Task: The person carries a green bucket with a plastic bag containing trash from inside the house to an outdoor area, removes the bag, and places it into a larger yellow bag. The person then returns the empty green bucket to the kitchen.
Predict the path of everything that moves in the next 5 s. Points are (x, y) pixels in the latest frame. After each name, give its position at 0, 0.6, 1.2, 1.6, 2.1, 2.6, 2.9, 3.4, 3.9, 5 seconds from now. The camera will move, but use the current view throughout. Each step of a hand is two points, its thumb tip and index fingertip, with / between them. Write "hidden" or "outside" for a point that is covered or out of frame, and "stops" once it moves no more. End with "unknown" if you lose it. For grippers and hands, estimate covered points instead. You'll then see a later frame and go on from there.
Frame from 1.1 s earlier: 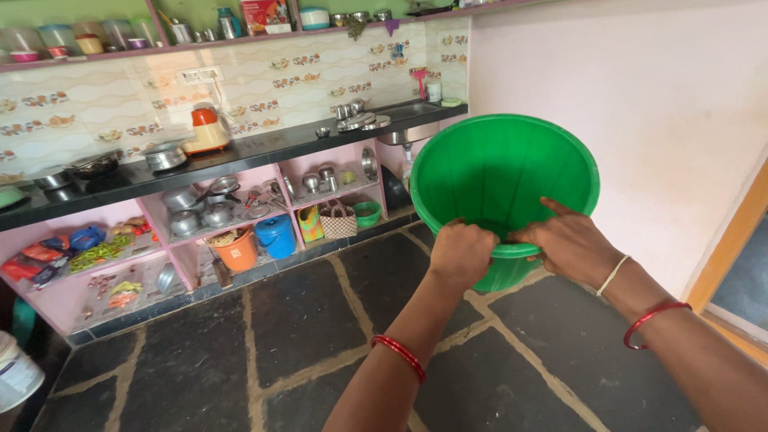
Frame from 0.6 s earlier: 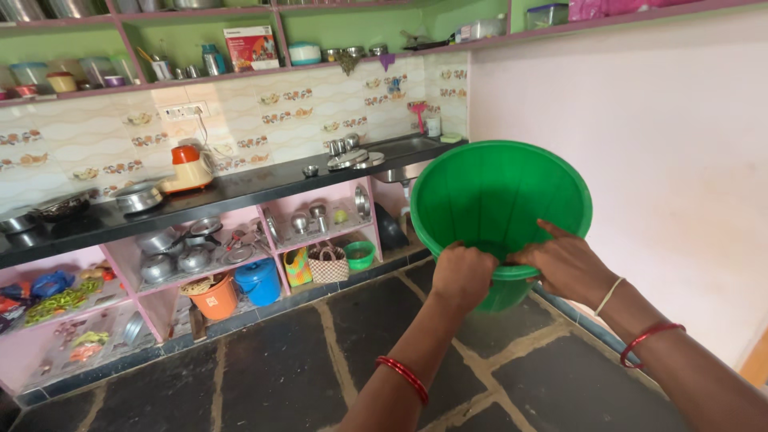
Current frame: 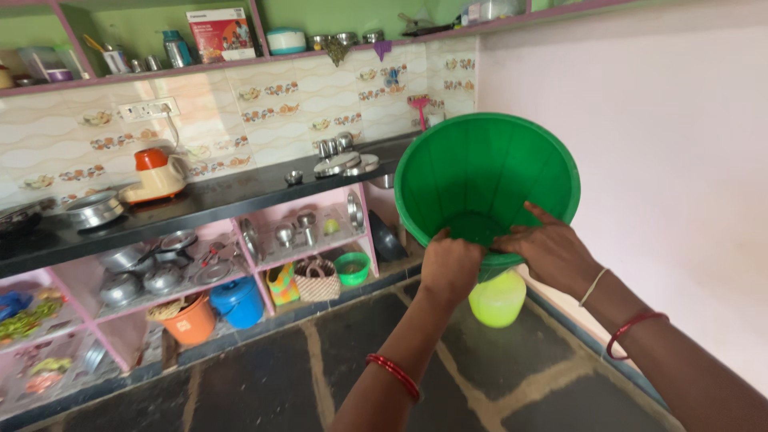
green plastic bucket: (486, 192) (460, 142) (457, 115) (448, 107) (433, 100) (428, 98) (425, 101) (413, 115) (403, 122) (410, 135)
left hand: (468, 265)/(475, 265) (449, 196)/(453, 195) (451, 155)/(453, 156) (441, 143)/(444, 142) (437, 135)/(433, 126) (413, 113)/(403, 94) (406, 115)/(391, 102) (392, 123)/(386, 119) (384, 129)/(379, 124) (391, 139)/(385, 137)
right hand: (538, 256)/(493, 248) (495, 182)/(465, 178) (482, 144)/(461, 143) (468, 136)/(450, 133) (449, 129)/(438, 127) (442, 124)/(430, 123) (440, 124)/(429, 123) (430, 131)/(419, 130) (419, 134)/(411, 135) (394, 81)/(396, 72)

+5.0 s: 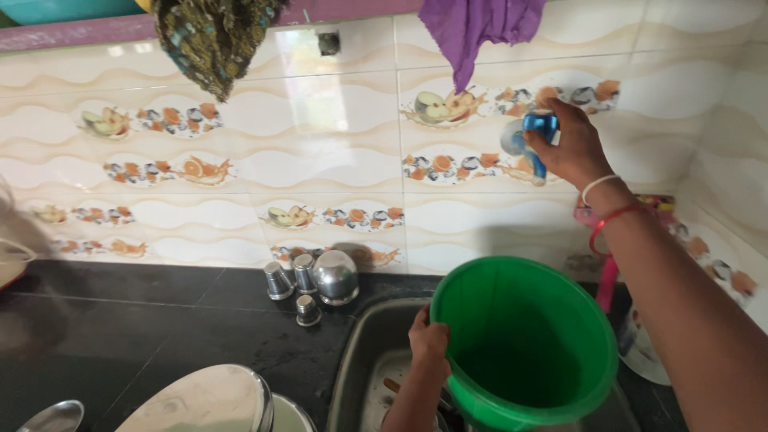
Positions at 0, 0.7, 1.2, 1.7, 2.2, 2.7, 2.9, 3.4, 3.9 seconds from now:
left hand: (446, 330)/(438, 304) (451, 341)/(438, 317) (455, 343)/(442, 319) (449, 339)/(436, 317) (451, 334)/(437, 313) stops
right hand: (526, 135)/(547, 100) (515, 127)/(522, 121) (516, 134)/(523, 125) (510, 125)/(518, 119) (514, 133)/(513, 120) (515, 131)/(514, 122) (514, 131)/(515, 128) (514, 132)/(519, 118) (513, 132)/(524, 116)

